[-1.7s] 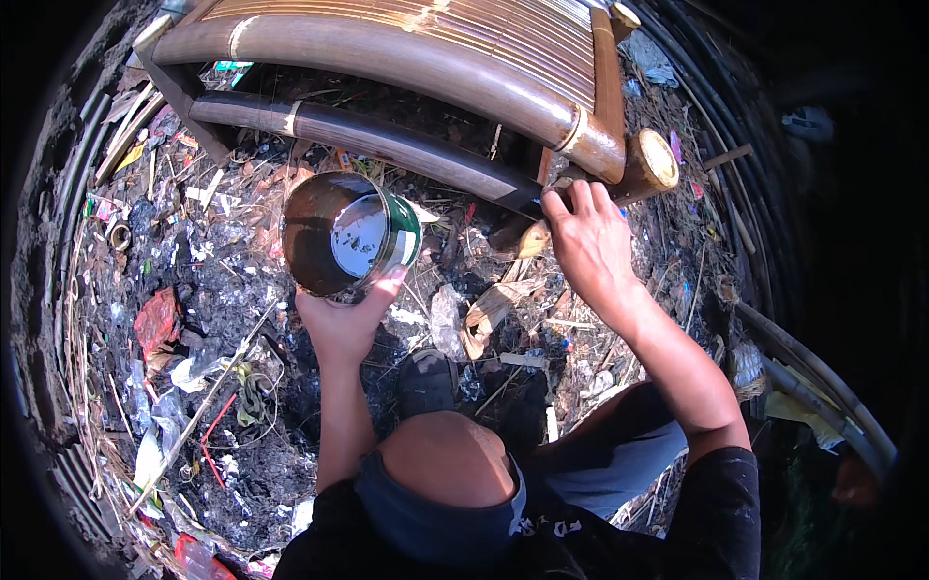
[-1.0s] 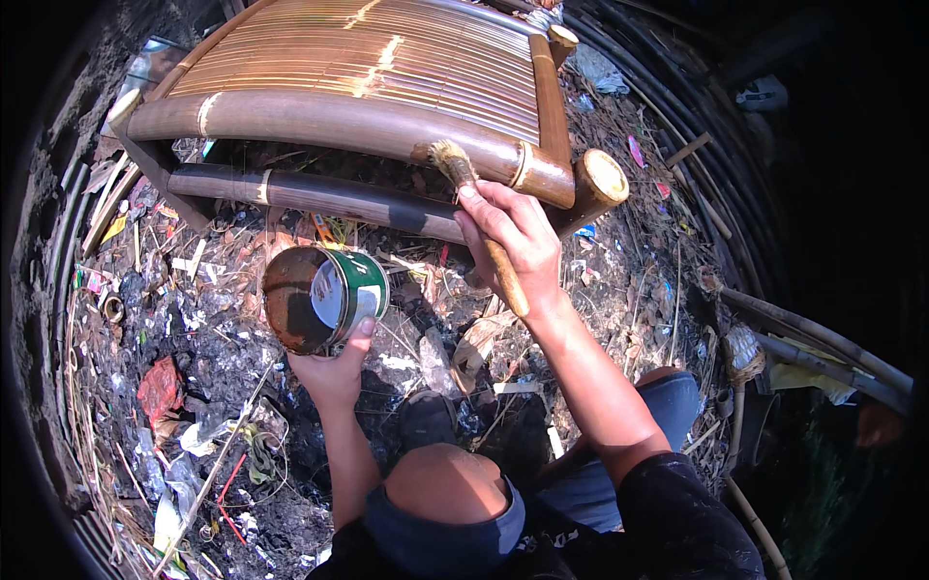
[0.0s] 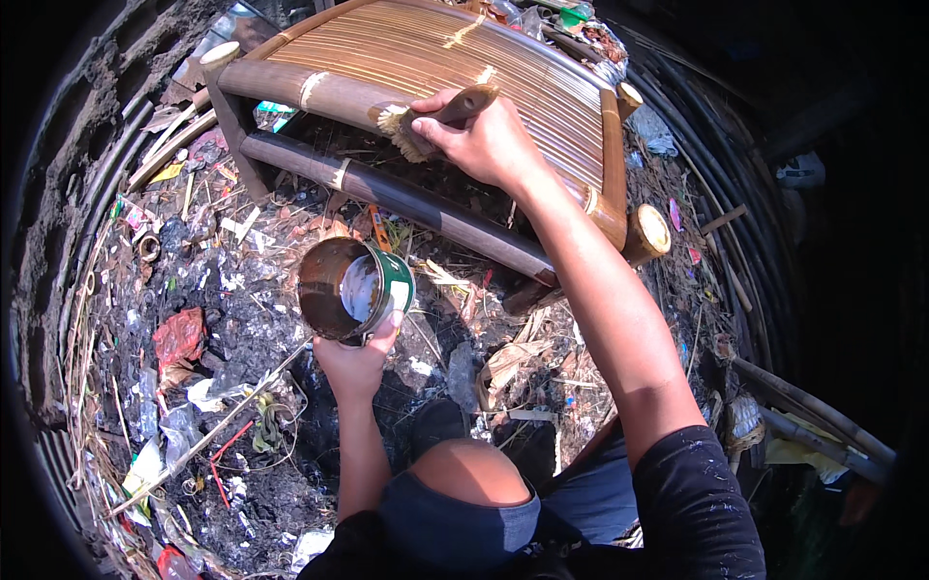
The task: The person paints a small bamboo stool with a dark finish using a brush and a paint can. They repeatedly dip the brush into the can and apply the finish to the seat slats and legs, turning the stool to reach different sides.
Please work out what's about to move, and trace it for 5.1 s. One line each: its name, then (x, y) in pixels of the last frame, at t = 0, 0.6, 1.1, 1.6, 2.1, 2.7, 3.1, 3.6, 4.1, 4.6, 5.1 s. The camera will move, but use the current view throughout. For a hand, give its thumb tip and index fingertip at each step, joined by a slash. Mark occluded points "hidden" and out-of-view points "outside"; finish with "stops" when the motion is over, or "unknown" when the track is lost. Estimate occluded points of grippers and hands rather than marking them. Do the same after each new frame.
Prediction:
green metal paint can: (356, 290) (341, 291) (343, 298) (348, 315) (353, 311) (360, 312) (352, 299) (342, 309) (405, 310) (431, 331) (440, 331)
wooden-handled paintbrush: (438, 116) (537, 145) (493, 203) (419, 165) (345, 98) (500, 64) (529, 161) (541, 255) (535, 251) (438, 322) (443, 342)
left hand: (398, 315)/(358, 282) (381, 319)/(349, 280) (381, 328)/(321, 301) (391, 351)/(303, 321) (393, 348)/(310, 316) (400, 348)/(314, 312) (387, 328)/(329, 305) (380, 329)/(327, 309) (429, 340)/(359, 307) (448, 364)/(386, 315) (455, 362)/(399, 314)
right hand: (439, 130)/(440, 114) (541, 165)/(520, 153) (493, 204)/(488, 196) (433, 173)/(429, 157) (358, 112)/(346, 117) (475, 71)/(473, 62) (509, 166)/(509, 149) (525, 257)/(526, 241) (520, 258)/(521, 238) (426, 336)/(428, 315) (430, 349)/(426, 326)

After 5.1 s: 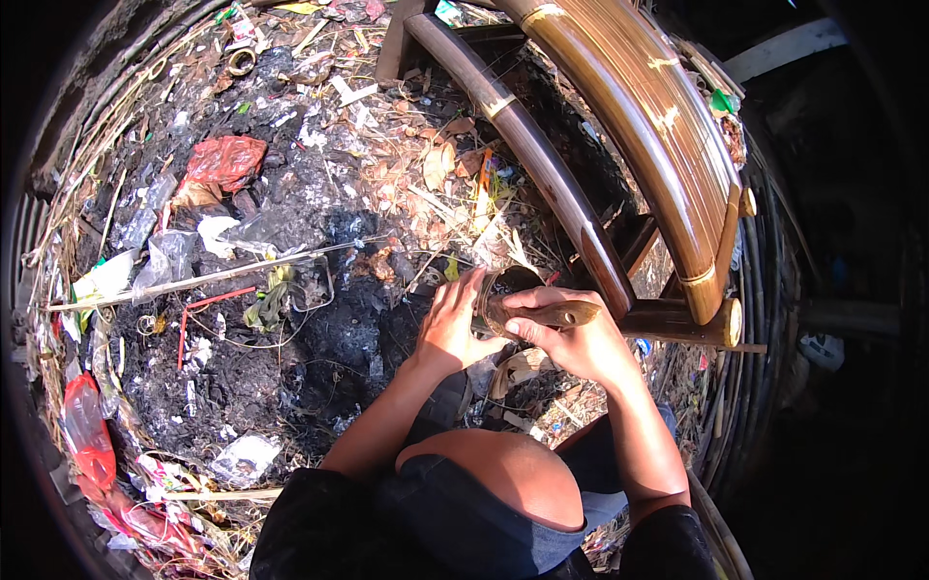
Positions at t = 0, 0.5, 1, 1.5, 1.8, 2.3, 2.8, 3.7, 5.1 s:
green metal paint can: (508, 302) (503, 294) (459, 252) (432, 231) (434, 210) (440, 216) (433, 229) (435, 246) (443, 262)
wooden-handled paintbrush: (534, 315) (540, 319) (625, 284) (621, 295) (489, 59) (435, 11) (556, 190) (586, 314) (617, 345)
left hand: (501, 338)/(480, 264) (499, 336)/(468, 259) (476, 292)/(422, 227) (453, 268)/(387, 211) (453, 254)/(386, 197) (455, 265)/(390, 203) (453, 270)/(391, 207) (447, 285)/(405, 236) (463, 303)/(439, 262)
right hand: (519, 315)/(523, 291) (530, 320)/(529, 299) (620, 267)/(628, 261) (614, 273)/(619, 263) (478, 58)/(489, 51) (439, 21)/(425, 16) (565, 198)/(547, 195) (584, 333)/(582, 326) (617, 344)/(619, 328)

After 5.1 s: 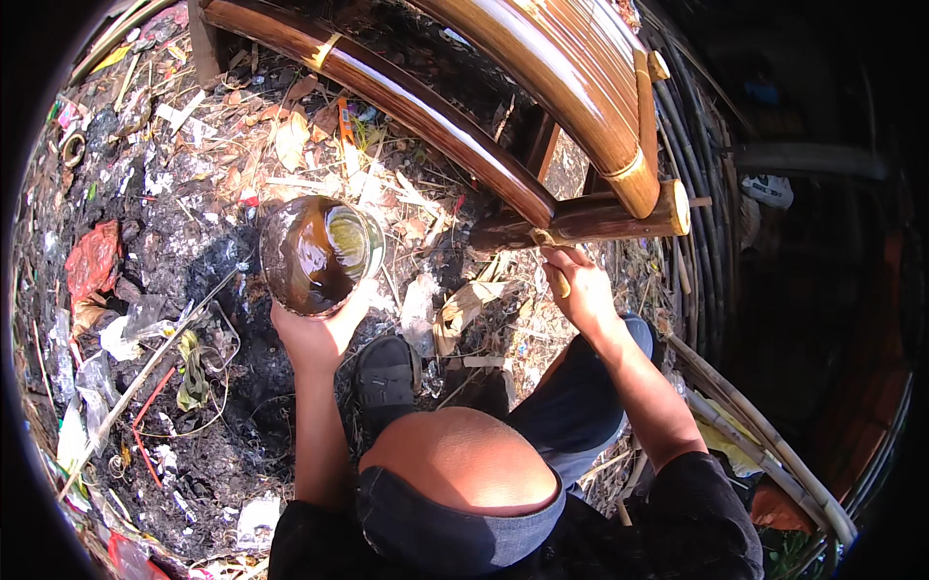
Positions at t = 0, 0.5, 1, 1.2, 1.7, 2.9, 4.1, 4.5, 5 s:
green metal paint can: (322, 255) (321, 248) (298, 248) (295, 242) (313, 224) (299, 242) (325, 241) (314, 255) (294, 255)
wooden-handled paintbrush: (552, 261) (495, 110) (366, 27) (251, 18) outside (464, 139) hidden hidden outside
left hand: (362, 290)/(319, 257) (355, 269)/(306, 231) (341, 275)/(271, 236) (339, 276)/(253, 233) (356, 274)/(251, 224) (347, 284)/(236, 242) (363, 281)/(270, 233) (365, 288)/(264, 239) (345, 285)/(263, 241)
right hand: (551, 260)/(548, 243) (481, 118)/(491, 107) (358, 15)/(367, 14) (247, 17)/outside outside (489, 125)/(496, 121) unknown

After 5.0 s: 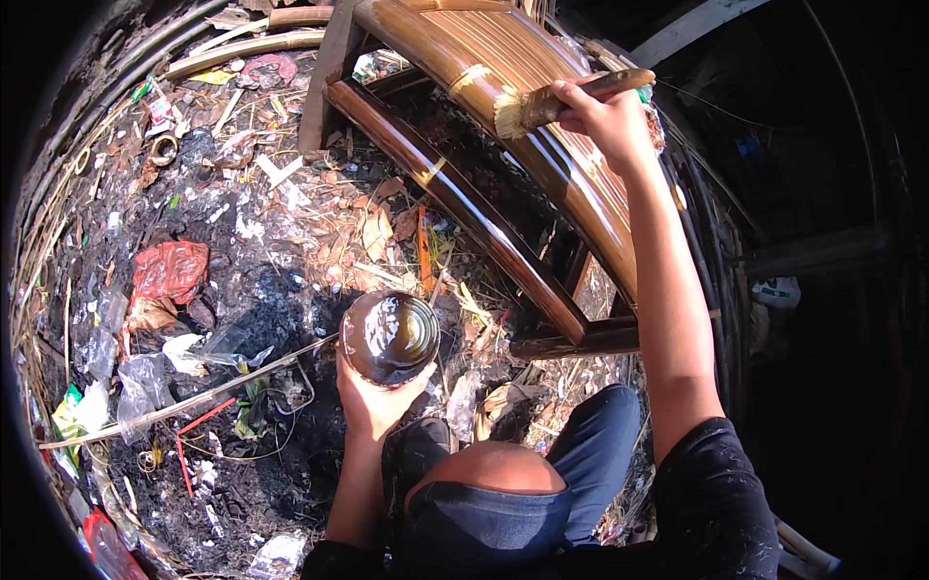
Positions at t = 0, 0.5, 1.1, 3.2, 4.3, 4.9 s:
green metal paint can: (389, 336) (413, 343) (412, 345) (448, 326) (410, 332) (473, 303)
wooden-handled paintbrush: (566, 99) (660, 249) (660, 344) (405, 23) (646, 338) (679, 385)
left hand: (428, 369)/(363, 318) (448, 377)/(403, 330) (451, 377)/(414, 334) (464, 370)/(393, 312) (438, 366)/(396, 320) (491, 343)/(461, 298)
right hand: (568, 95)/(568, 101) (657, 245)/(656, 240) (660, 344)/(668, 331) (406, 33)/(391, 27) (636, 337)/(654, 327) (679, 378)/(678, 369)

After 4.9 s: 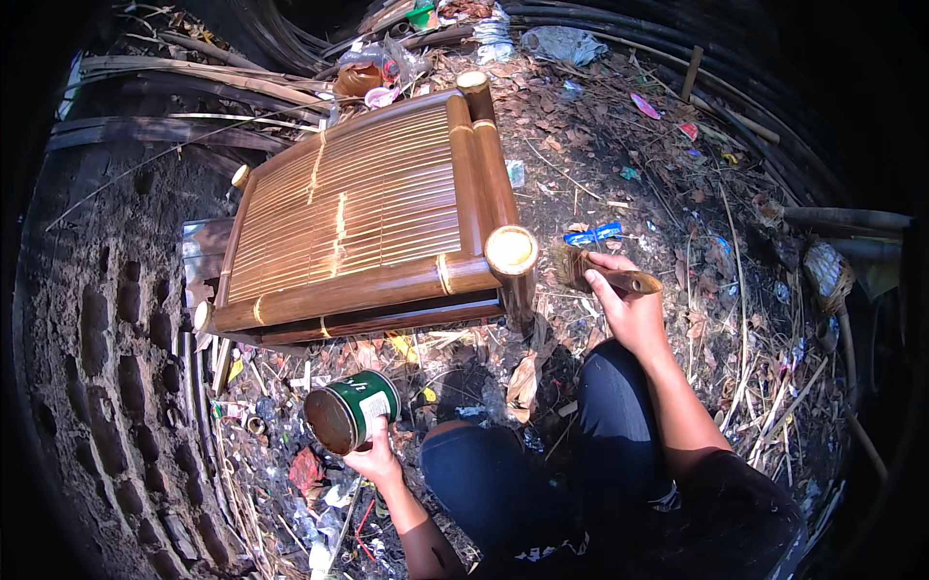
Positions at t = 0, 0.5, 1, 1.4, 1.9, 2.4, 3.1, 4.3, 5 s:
green metal paint can: (351, 412) (236, 448) hidden hidden hidden hidden (84, 469) (77, 341) (93, 371)
wooden-handled paintbrush: (604, 275) (677, 327) hidden hidden hidden hidden hidden (37, 337) (65, 392)
left hand: (377, 419)/(351, 411) (282, 481)/(231, 438) unknown
right hand: (590, 275)/(591, 258) (673, 324)/(671, 321) unknown

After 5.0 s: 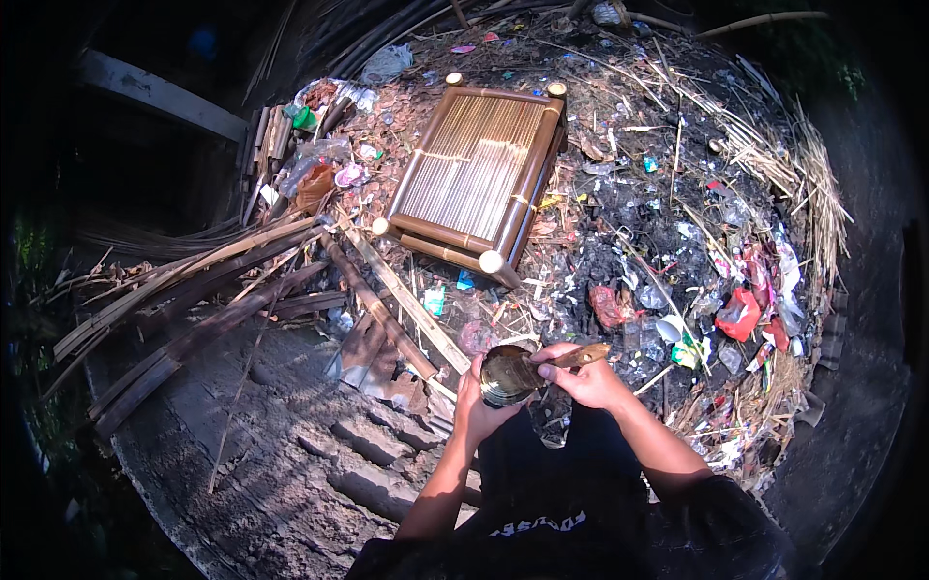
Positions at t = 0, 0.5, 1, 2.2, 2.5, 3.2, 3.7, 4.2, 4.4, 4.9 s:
green metal paint can: (508, 376) (519, 341) (463, 313) (462, 312) (461, 315) (457, 316) stops
wooden-handled paintbrush: (552, 364) (586, 302) (525, 270) (526, 273) (523, 277) (520, 292) (523, 285) (519, 297) (513, 284) (518, 275)
left hand: (521, 402)/(481, 352) (538, 355)/(508, 330) (479, 321)/(461, 312) (478, 320)/(458, 312) (476, 321)/(454, 314) (473, 321)/(451, 315) (474, 323)/(451, 317) (474, 324)/(451, 318) stops
right hand: (540, 372)/(534, 363) (597, 296)/(587, 291) (530, 268)/(524, 262) (526, 275)/(525, 265) (519, 281)/(519, 272) (527, 292)/(513, 293) (526, 286)/(517, 287) (524, 296)/(514, 295) (513, 288)/(507, 283) (511, 278)/(509, 268)

